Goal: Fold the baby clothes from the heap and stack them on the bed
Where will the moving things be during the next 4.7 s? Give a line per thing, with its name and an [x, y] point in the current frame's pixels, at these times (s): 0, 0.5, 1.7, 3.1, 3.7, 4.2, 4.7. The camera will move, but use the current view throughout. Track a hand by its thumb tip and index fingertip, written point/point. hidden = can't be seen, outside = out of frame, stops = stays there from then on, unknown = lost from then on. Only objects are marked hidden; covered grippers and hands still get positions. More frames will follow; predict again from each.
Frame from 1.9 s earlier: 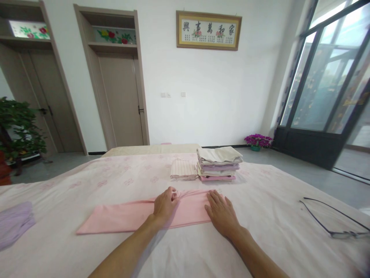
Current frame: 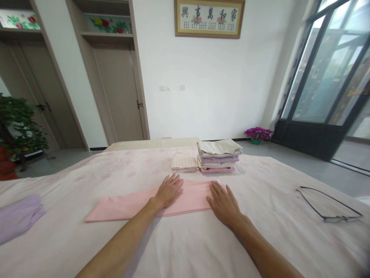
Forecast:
pink baby pants: [173, 202] [173, 202] [166, 199] [190, 197] stops
left hand: [182, 190]/[185, 182] [145, 209]/[148, 194] [98, 197]/[96, 204] [161, 219]/[166, 200] [164, 227]/[171, 207] [163, 220]/[169, 206] [165, 190]/[161, 195]
right hand: [210, 197]/[210, 185] [195, 213]/[189, 197] [179, 201]/[176, 198] [202, 181]/[201, 182] [216, 187]/[214, 180] [216, 192]/[221, 179] [216, 194]/[222, 193]

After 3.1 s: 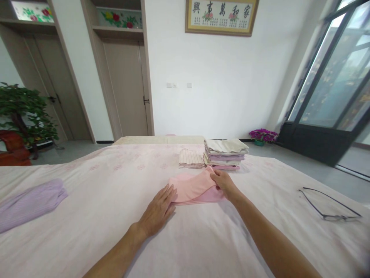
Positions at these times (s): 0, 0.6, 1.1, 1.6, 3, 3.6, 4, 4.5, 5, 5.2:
pink baby pants: [198, 189] [198, 188] [198, 189] [198, 190] [171, 195] [161, 195] [162, 195] [180, 196] [186, 190] [185, 191]
left hand: [173, 206]/[178, 190] [176, 213]/[182, 197] [175, 207]/[180, 196] [174, 182]/[171, 187] [160, 201]/[158, 187] [138, 191]/[134, 195] [139, 190]/[138, 194] [176, 181]/[175, 178] [183, 202]/[182, 183] [174, 206]/[179, 185]
right hand: [211, 176]/[209, 176] [222, 182]/[221, 176] [223, 187]/[227, 176] [222, 188]/[227, 188] [183, 205]/[184, 189] [170, 203]/[170, 188] [161, 209]/[162, 194] [177, 177]/[171, 182] [191, 186]/[186, 181] [193, 184]/[188, 176]

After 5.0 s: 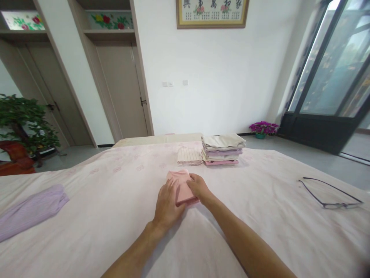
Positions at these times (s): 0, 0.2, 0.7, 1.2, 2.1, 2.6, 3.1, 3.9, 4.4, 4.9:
pink baby pants: [183, 188] [183, 188] [183, 189] [184, 188] [176, 153] [186, 152] [185, 152] [189, 153] stops
lilac ribbed baby pants: [32, 211] [32, 211] [32, 211] [32, 211] [32, 211] [32, 211] [32, 211] [32, 211] [19, 217] [38, 204]
left hand: [180, 200]/[179, 181] [172, 204]/[176, 183] [173, 207]/[180, 192] [193, 222]/[193, 199] [156, 200]/[158, 190] [155, 200]/[159, 189] [155, 199]/[159, 189] [149, 197]/[154, 191] [57, 200]/[45, 203] [44, 196]/[40, 203]
right hand: [188, 183]/[183, 178] [190, 181]/[186, 174] [195, 185]/[193, 175] [194, 189]/[202, 182] [181, 146]/[183, 143] [190, 142]/[192, 141] [191, 147]/[192, 141] [188, 181]/[188, 172] [188, 206]/[187, 194] [188, 206]/[187, 195]

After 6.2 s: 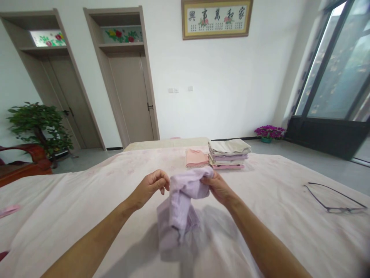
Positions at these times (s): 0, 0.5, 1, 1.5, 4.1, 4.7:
lilac ribbed baby pants: [180, 202] [204, 200] [184, 199] [179, 205] [200, 210] [198, 202]
left hand: [169, 181]/[168, 184] [179, 203]/[180, 201] [133, 196]/[139, 191] [128, 208]/[132, 202] [133, 185]/[134, 183] [142, 178]/[144, 176]
right hand: [201, 178]/[198, 175] [229, 181]/[222, 175] [246, 190]/[236, 187] [228, 200]/[220, 192] [227, 179]/[234, 178] [228, 175]/[230, 174]

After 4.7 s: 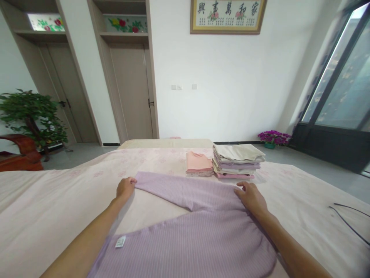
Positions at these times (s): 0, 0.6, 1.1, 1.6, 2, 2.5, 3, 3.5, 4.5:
lilac ribbed baby pants: [199, 220] [195, 222] [195, 222] [195, 222] [195, 222] [197, 222] [196, 221] [185, 240] [184, 251]
left hand: [133, 184]/[136, 182] [169, 188]/[169, 179] [137, 191]/[135, 182] [140, 277]/[152, 242] [109, 234]/[117, 223] [137, 184]/[136, 182] [137, 179]/[136, 180] [91, 233]/[85, 232] [80, 260]/[78, 263]
right hand: [237, 188]/[239, 186] [215, 200]/[212, 190] [221, 200]/[219, 189] [209, 256]/[201, 228] [241, 226]/[233, 212] [238, 201]/[244, 203] unknown

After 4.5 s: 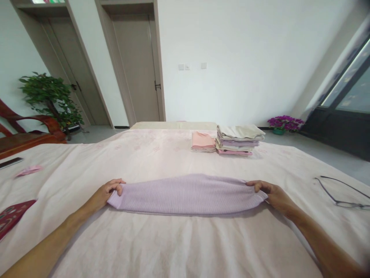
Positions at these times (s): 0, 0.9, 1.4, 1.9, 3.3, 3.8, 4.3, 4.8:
lilac ribbed baby pants: [188, 195] [186, 187] [184, 192] [188, 190] [190, 191] [189, 189] [180, 171] [181, 173]
left hand: [119, 193]/[118, 195] [116, 179]/[119, 175] [130, 180]/[129, 179] [127, 183]/[123, 182] [124, 181]/[123, 178] [124, 174]/[122, 173] [124, 174]/[123, 173] [122, 180]/[130, 178]
right hand: [253, 194]/[257, 194] [260, 179]/[254, 170] [236, 173]/[237, 170] [233, 169]/[233, 171] [228, 172]/[226, 169] [237, 174]/[236, 174] [239, 173]/[233, 171] [239, 182]/[228, 174]

